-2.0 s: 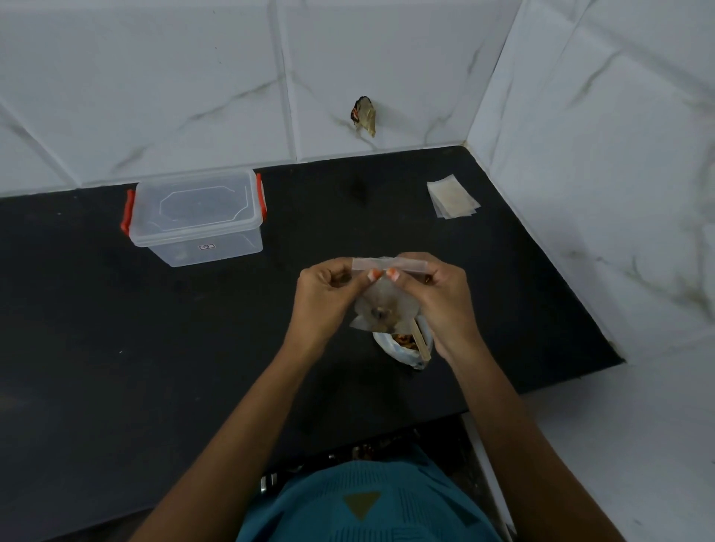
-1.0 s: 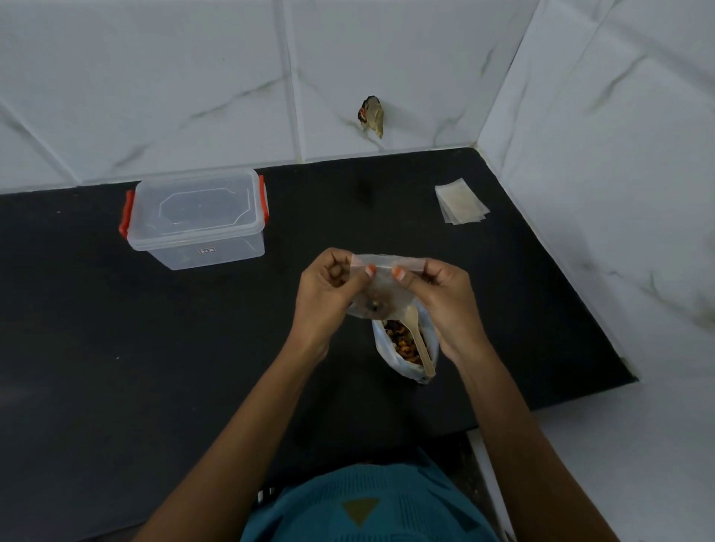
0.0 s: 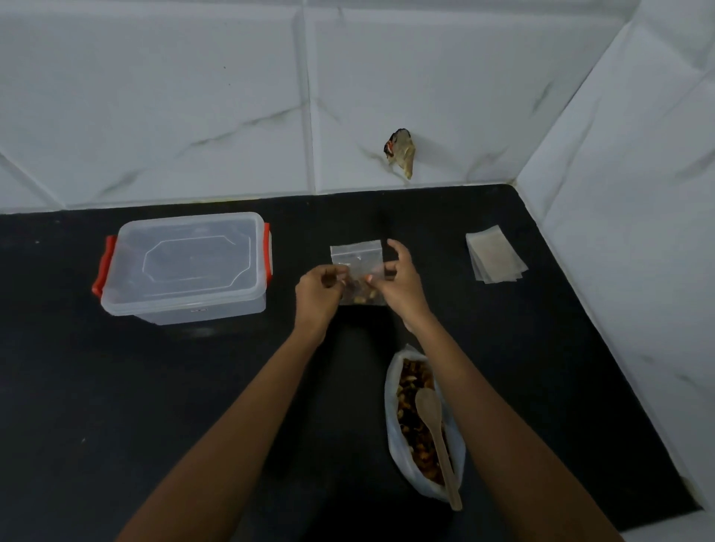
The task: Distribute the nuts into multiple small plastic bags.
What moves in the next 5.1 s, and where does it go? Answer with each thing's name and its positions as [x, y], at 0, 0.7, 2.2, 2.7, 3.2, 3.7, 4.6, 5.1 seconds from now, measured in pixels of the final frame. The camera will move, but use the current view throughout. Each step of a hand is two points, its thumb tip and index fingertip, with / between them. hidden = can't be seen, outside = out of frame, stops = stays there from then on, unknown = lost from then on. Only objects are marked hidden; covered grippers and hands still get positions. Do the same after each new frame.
small clear zip bag with nuts: [359, 273] [340, 253] stops
small clear zip bag: hidden hidden [488, 253] [494, 251] [494, 266] [424, 342] [349, 443] [346, 455]
left hand: [343, 282]/[346, 266] [341, 265]/[328, 242] [486, 246]/[474, 244] [483, 245]/[479, 245] [474, 252]/[476, 249] [416, 322]/[413, 313] [343, 434]/[349, 438] [335, 447]/[344, 452]
right hand: [368, 274]/[387, 238] [349, 253]/[355, 244] [496, 255]/[502, 248] [506, 243]/[516, 235] [503, 249]/[513, 235] [446, 331]/[452, 311] [347, 444]/[355, 450] [350, 452]/[354, 456]

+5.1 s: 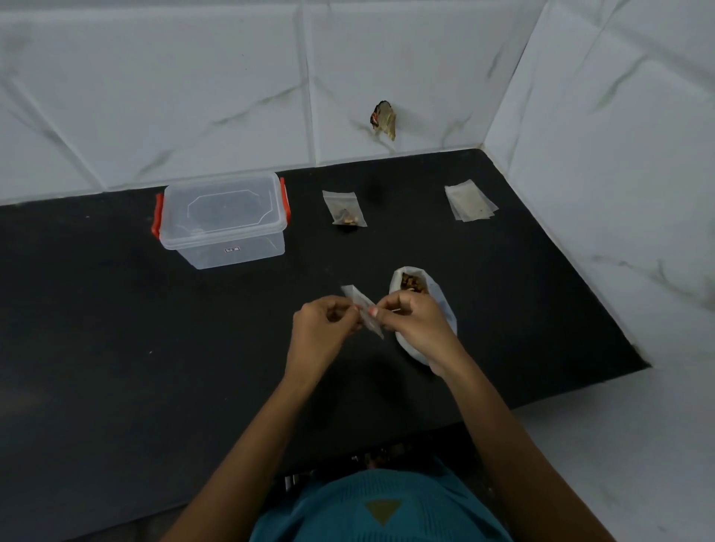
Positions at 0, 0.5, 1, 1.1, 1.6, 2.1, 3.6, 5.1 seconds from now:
small clear zip bag: [364, 310] [371, 315] [381, 317] [380, 317] [390, 316] [383, 309] [392, 348] [401, 352]
left hand: [355, 307]/[363, 306] [357, 320]/[356, 308] [406, 351]/[380, 282] [410, 352]/[377, 282] [419, 335]/[400, 280] [414, 320]/[391, 279] [411, 362]/[400, 326] [422, 368]/[416, 335]
right hand: [367, 307]/[370, 308] [390, 308]/[388, 298] [392, 301]/[384, 296] [385, 304]/[379, 297] [381, 318]/[382, 288] [395, 309]/[397, 289] [469, 332]/[466, 322] [483, 336]/[476, 331]

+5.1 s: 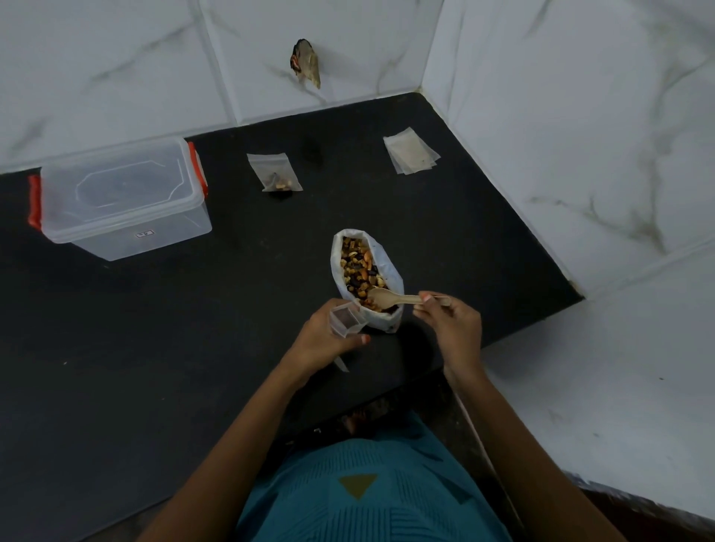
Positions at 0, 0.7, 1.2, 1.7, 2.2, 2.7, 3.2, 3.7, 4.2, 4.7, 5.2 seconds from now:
right hand: [426, 294]/[420, 289] [411, 299]/[408, 289] [427, 286]/[423, 283] [426, 287]/[419, 287] [417, 293]/[410, 289] [436, 287]/[427, 286] [423, 295]/[415, 293] [441, 285]/[431, 284] [420, 291]/[411, 290] [420, 295]/[413, 293] [439, 290]/[429, 290]

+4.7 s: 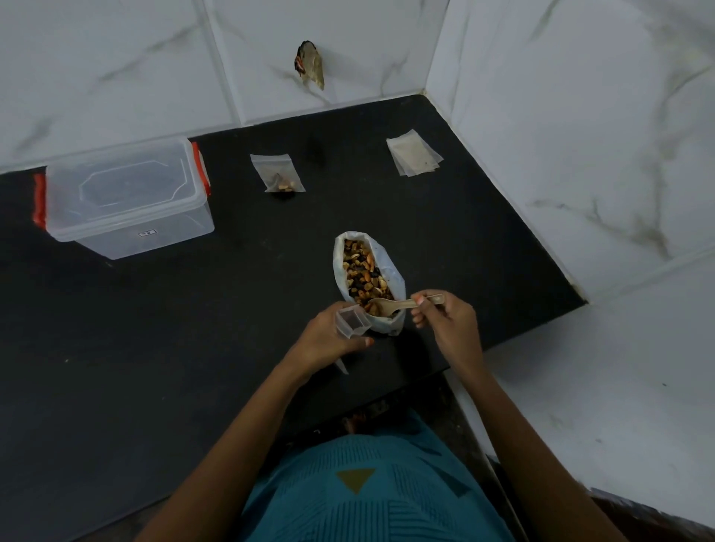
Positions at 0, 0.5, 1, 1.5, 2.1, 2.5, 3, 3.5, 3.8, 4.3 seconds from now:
small clear zip bag: [352, 323] [350, 321] [339, 314] [346, 290] [339, 280] [339, 278] [326, 290] [330, 303] [337, 306] [343, 307]
small wooden spoon: [403, 304] [413, 298] [413, 293] [397, 272] [367, 277] [387, 261] [417, 266] [391, 292] [397, 291] [388, 292]
left hand: [369, 339]/[364, 307] [369, 336]/[362, 303] [363, 327]/[353, 296] [373, 305]/[351, 263] [370, 294]/[345, 256] [368, 292]/[345, 253] [361, 300]/[335, 258] [356, 311]/[337, 281] [360, 317]/[347, 288] [365, 319]/[352, 289]
right hand: [421, 297]/[413, 295] [440, 293]/[430, 292] [442, 291]/[435, 289] [430, 265]/[420, 264] [381, 282]/[370, 267] [415, 258]/[407, 252] [443, 264]/[435, 260] [401, 295]/[395, 284] [416, 287]/[408, 285] [397, 294]/[392, 283]

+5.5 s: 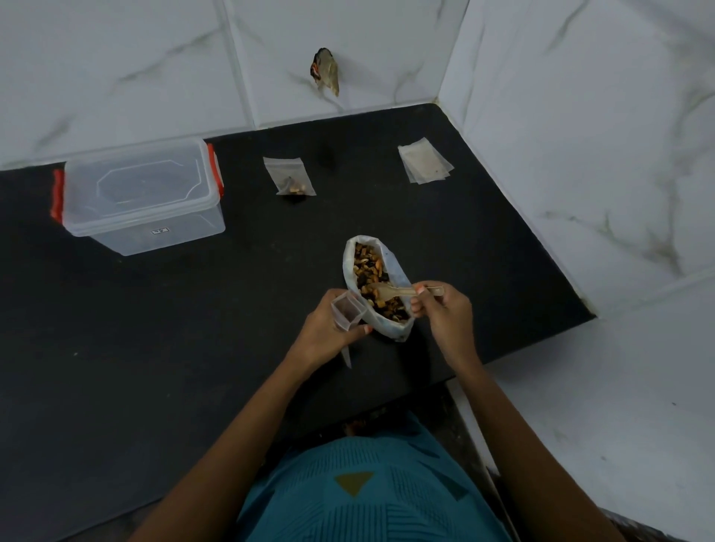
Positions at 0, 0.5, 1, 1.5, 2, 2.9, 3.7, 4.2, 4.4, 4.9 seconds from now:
small clear zip bag: [349, 311] [348, 311] [349, 312] [345, 312] [341, 300] [353, 271] [340, 294] stops
small wooden spoon: [407, 292] [404, 294] [401, 292] [407, 289] [416, 277] [389, 269] [394, 282] [398, 281] [400, 283] [409, 279]
left hand: [370, 324]/[360, 294] [369, 324]/[361, 293] [369, 326]/[359, 294] [368, 325]/[357, 293] [368, 316]/[348, 279] [386, 286]/[360, 248] [364, 303]/[344, 271] stops
right hand: [421, 287]/[413, 285] [420, 289]/[411, 290] [415, 287]/[409, 287] [431, 287]/[422, 286] [444, 275]/[436, 273] [405, 280]/[396, 263] [399, 293]/[395, 282] [415, 276]/[407, 276] [419, 279]/[410, 279] [429, 276]/[421, 275]

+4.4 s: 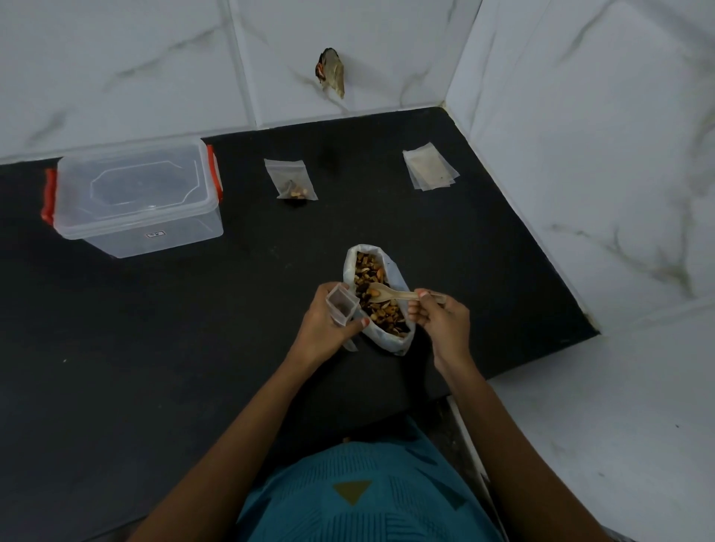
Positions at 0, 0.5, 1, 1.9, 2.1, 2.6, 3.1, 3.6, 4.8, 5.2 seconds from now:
small clear zip bag: [342, 306] [341, 305] [342, 295] [350, 288] [351, 290] [353, 296] [344, 300] [348, 297] [358, 285] [356, 282]
small wooden spoon: [402, 295] [411, 292] [414, 278] [385, 293] [387, 298] [414, 285] [404, 304] [396, 304] [410, 325] [410, 325]
left hand: [366, 318]/[349, 282] [365, 319]/[346, 282] [369, 312]/[348, 272] [376, 299]/[352, 261] [373, 303]/[352, 263] [372, 313]/[352, 267] [363, 316]/[344, 273] [369, 314]/[348, 271] [348, 259]/[342, 252] [344, 247]/[337, 238]
right hand: [421, 292]/[413, 292] [432, 290]/[424, 288] [444, 276]/[434, 272] [396, 298]/[387, 282] [400, 301]/[391, 284] [440, 283]/[435, 279] [413, 310]/[413, 308] [412, 310]/[409, 301] [378, 272]/[379, 256] [375, 256]/[380, 222]

